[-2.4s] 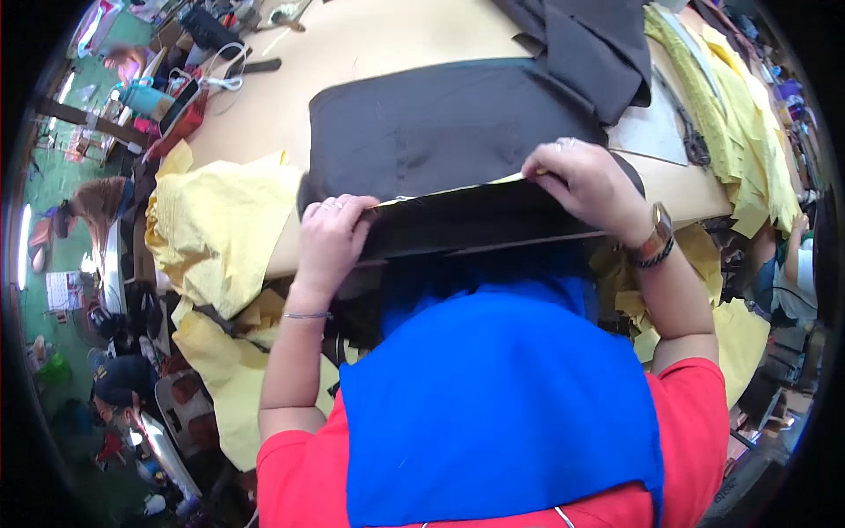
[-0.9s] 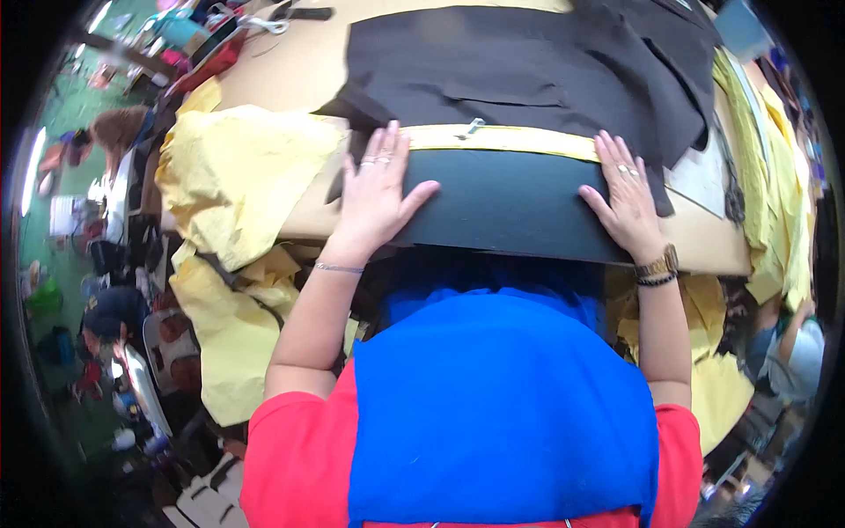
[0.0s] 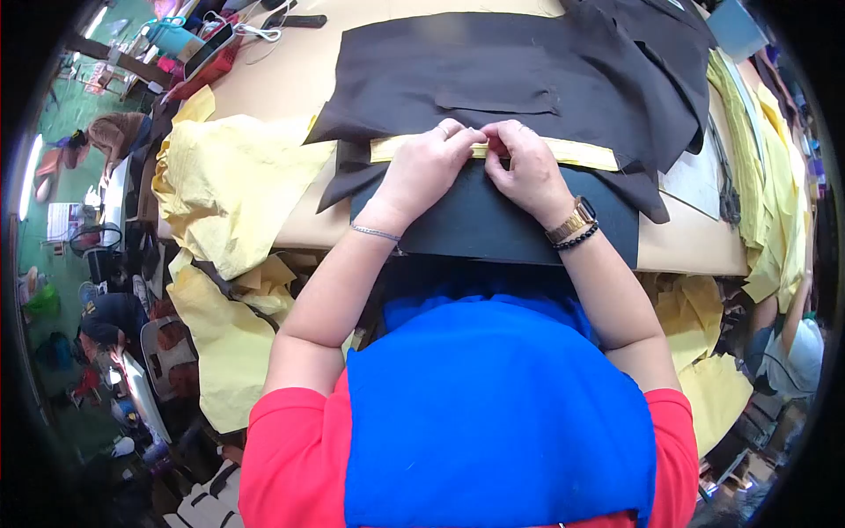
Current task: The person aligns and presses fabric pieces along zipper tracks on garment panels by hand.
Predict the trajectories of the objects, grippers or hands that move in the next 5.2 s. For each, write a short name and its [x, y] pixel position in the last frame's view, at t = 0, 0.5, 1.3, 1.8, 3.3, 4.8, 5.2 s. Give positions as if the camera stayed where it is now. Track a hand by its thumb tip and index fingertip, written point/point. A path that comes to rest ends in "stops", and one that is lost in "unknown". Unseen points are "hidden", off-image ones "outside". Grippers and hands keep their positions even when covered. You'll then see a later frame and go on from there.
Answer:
yellow fabric piece: [244, 182] [244, 182] [244, 182] [244, 182] [243, 176] [216, 130] [535, 274]
left hand: [469, 151]/[473, 146] [442, 124]/[440, 124] [408, 110]/[402, 109] [420, 122]/[414, 120] [204, 165]/[197, 160] unknown
right hand: [491, 150]/[485, 137] [493, 149]/[488, 131] [479, 156]/[486, 153] [480, 156]/[487, 154] [469, 163]/[477, 160] [436, 5]/outside [669, 146]/[663, 127]

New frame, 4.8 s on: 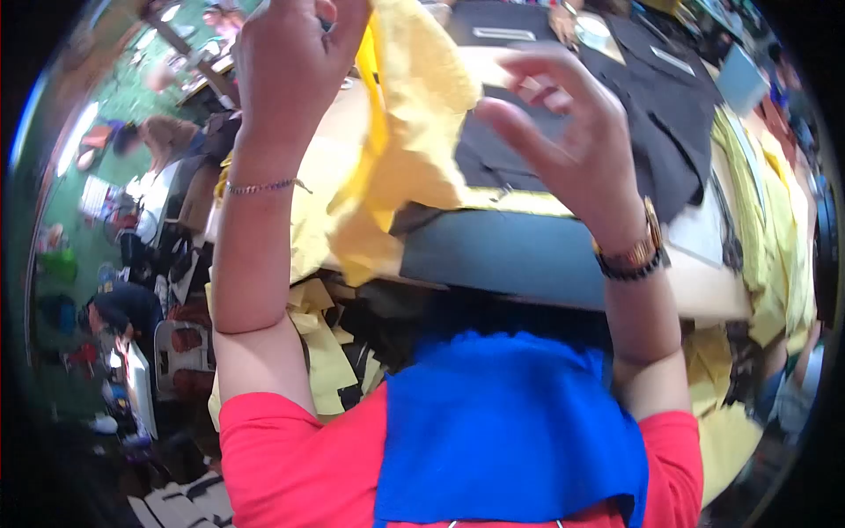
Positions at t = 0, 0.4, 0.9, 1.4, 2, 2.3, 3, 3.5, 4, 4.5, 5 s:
yellow fabric piece: [396, 132] [563, 245] [525, 306] [509, 262] [527, 268] [529, 255] [526, 247] [528, 246] [528, 246] [527, 246] [515, 247]
left hand: outside [433, 169]/[444, 148] [355, 272]/[373, 265] [470, 179]/[466, 169] [522, 236]/[518, 224] [519, 212]/[512, 207] [518, 206]/[506, 204] [520, 205]/[506, 205] [519, 204]/[506, 204] [518, 205]/[505, 205] [560, 255]/[552, 213]
right hand: [508, 95]/[513, 83] [633, 173]/[629, 163] [623, 272]/[617, 268] [573, 235]/[576, 231] [578, 237]/[579, 231] [568, 221]/[570, 219] [562, 211]/[565, 212] stops

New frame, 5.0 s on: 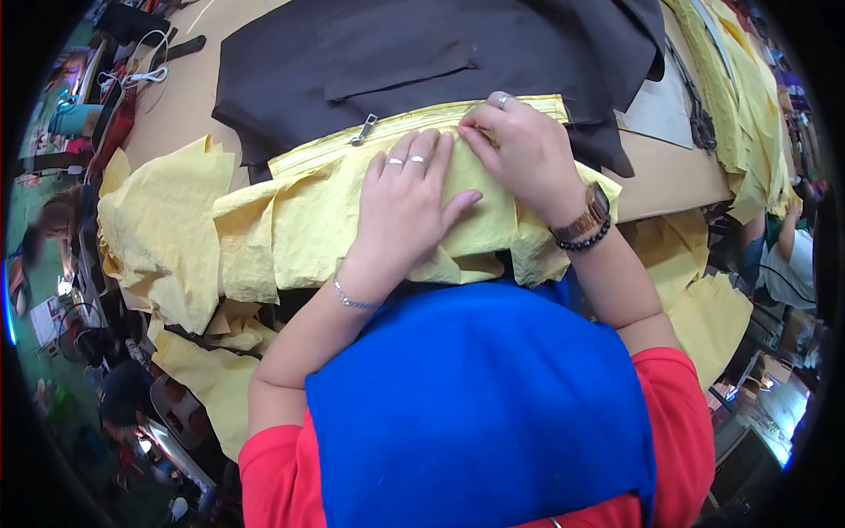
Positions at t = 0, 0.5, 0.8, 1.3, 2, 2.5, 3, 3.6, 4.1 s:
left hand: [475, 192]/[446, 135] [492, 208]/[452, 129] [496, 211]/[458, 127] [520, 212]/[487, 130] [523, 213]/[485, 127] [526, 211]/[495, 124] [525, 212]/[496, 122] [525, 210]/[499, 122] [532, 208]/[504, 121]
right hand: [468, 129]/[475, 123] [505, 120]/[510, 118] [505, 121]/[511, 121] [530, 130]/[528, 119] [535, 129]/[541, 118] [533, 114]/[541, 115] [532, 112]/[528, 125] [538, 112]/[543, 122] [544, 116]/[554, 121]

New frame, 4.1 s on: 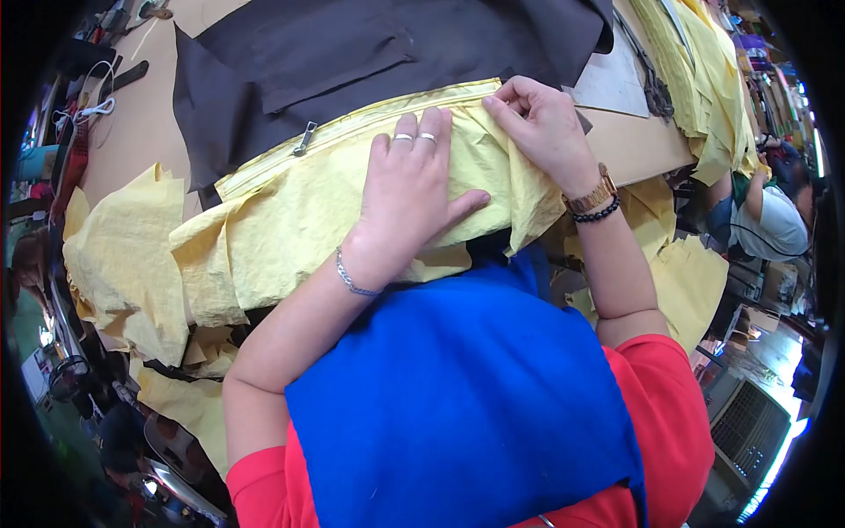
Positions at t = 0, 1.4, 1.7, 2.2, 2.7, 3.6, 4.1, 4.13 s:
yellow fabric piece: [346, 211] [352, 207] [356, 204] [357, 202] [398, 195] [399, 195] [379, 199] [380, 199]
left hand: [484, 196]/[445, 111] [511, 185]/[476, 102] [513, 185]/[481, 103] [509, 183]/[481, 103] [470, 102]/[463, 95] [473, 102]/[464, 90] [461, 98]/[466, 87] [461, 98]/[467, 87]
right hand: [488, 101]/[499, 105] [500, 98]/[509, 96] [522, 97]/[525, 92] [521, 90]/[523, 87] [501, 132]/[504, 118] [454, 200]/[463, 177] [449, 175]/[459, 129] [447, 175]/[457, 130]

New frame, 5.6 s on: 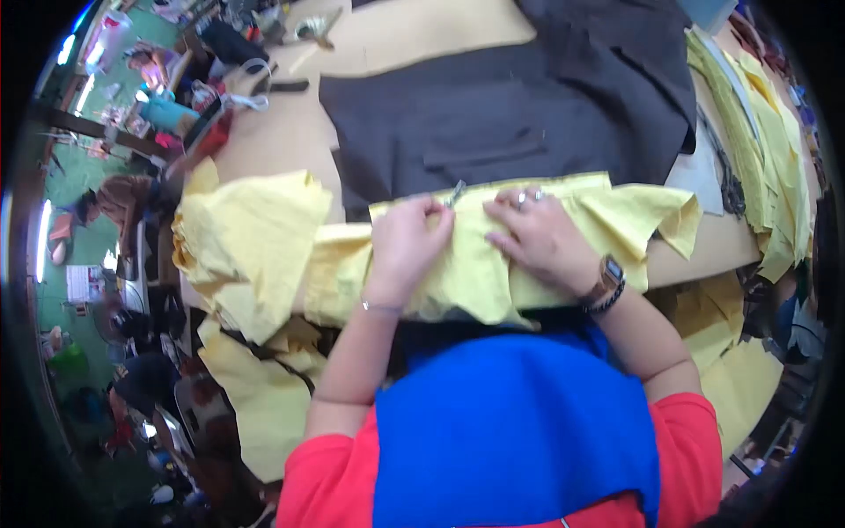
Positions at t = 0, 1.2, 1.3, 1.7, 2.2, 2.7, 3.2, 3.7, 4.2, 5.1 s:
yellow fabric piece: [473, 257] [455, 264] [454, 264] [464, 264] [463, 262] [465, 265] stops
left hand: [450, 212]/[438, 212] [391, 142]/[393, 141] [391, 145]/[389, 136] [456, 207]/[462, 201] [447, 200]/[443, 196] [446, 222]/[430, 214] [449, 213]/[438, 211] [446, 208]/[433, 208] [428, 217]/[418, 216] [415, 217]/[405, 217]
right hand: [491, 239]/[491, 208] [487, 235]/[491, 207] [487, 235]/[492, 208] [486, 236]/[493, 209] [487, 234]/[491, 206] [486, 236]/[489, 207] [488, 239]/[486, 205] [488, 240]/[488, 207] [465, 251]/[463, 210] [465, 251]/[463, 212]

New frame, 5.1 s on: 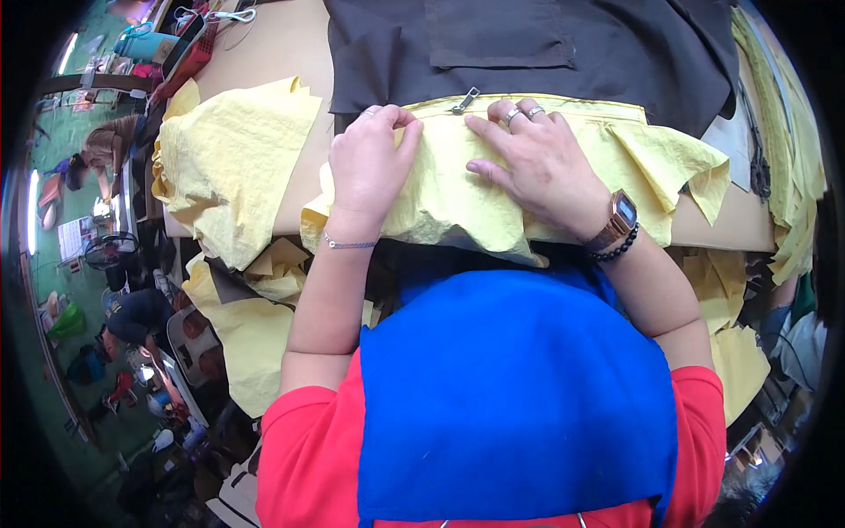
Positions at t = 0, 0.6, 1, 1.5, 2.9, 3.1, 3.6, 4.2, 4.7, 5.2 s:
dark brown fabric panel with yellow zipper: [502, 58] [502, 58] [502, 58] [502, 58] [502, 58] [503, 54] [589, 73] [573, 98] [550, 37] [589, 21]
yellow fabric piece: [473, 191] [474, 198] [475, 203] [476, 204] [490, 182] [501, 181] [455, 177] [411, 127] [384, 190] [423, 19]
left hand: [416, 123]/[404, 124] [379, 136]/[376, 130] [374, 126]/[368, 127] [371, 134]/[364, 135] [413, 173]/[394, 132] [419, 172]/[394, 130] [498, 52]/[476, 20] [553, 173]/[527, 149] outside [363, 105]/[370, 101]
right hand: [474, 166]/[475, 121] [440, 172]/[437, 124] [437, 174]/[426, 123] [432, 175]/[423, 121] [502, 179]/[517, 120] [576, 167]/[593, 122] [558, 202]/[584, 196] outside unknown

